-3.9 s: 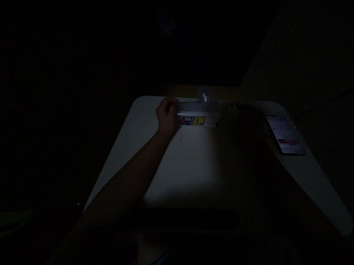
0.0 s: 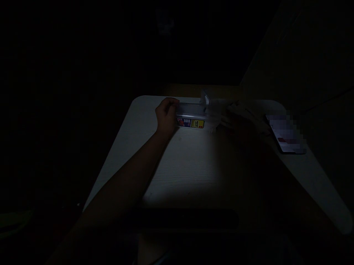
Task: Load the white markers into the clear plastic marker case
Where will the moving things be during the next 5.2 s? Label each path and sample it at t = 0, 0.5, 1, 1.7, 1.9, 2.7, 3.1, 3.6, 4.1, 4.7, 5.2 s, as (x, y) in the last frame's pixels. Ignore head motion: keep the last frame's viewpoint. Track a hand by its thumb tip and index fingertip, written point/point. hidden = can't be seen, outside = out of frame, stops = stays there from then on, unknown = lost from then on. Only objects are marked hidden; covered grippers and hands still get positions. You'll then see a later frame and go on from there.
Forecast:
bunch of white markers: (223, 116) (234, 118) hidden hidden hidden hidden hidden hidden hidden hidden hidden
right hand: (226, 130)/(225, 110) (236, 126)/(232, 107) unknown

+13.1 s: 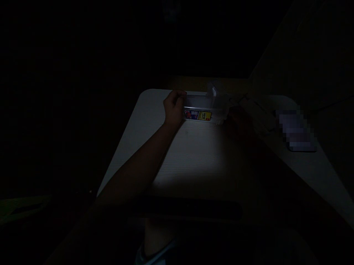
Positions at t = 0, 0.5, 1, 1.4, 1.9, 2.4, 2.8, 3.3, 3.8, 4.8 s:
right hand: (226, 120)/(222, 113) (225, 118)/(221, 115) (228, 117)/(224, 116) (228, 116)/(225, 114) (227, 115)/(224, 113) (226, 117)/(224, 113) (234, 114)/(229, 112) (228, 115)/(224, 114) (226, 117)/(222, 114) (230, 117)/(227, 113)

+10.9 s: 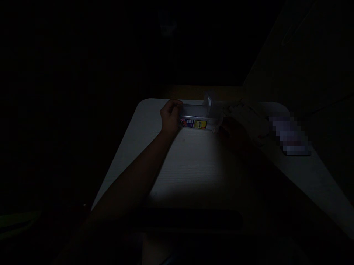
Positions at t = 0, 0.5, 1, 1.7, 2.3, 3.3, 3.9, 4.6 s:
right hand: (219, 130)/(215, 125) (218, 129)/(215, 124) (220, 130)/(215, 124) (222, 129)/(219, 123) (225, 129)/(222, 122) (221, 132)/(217, 124) (220, 132)/(216, 127) (223, 134)/(218, 124)

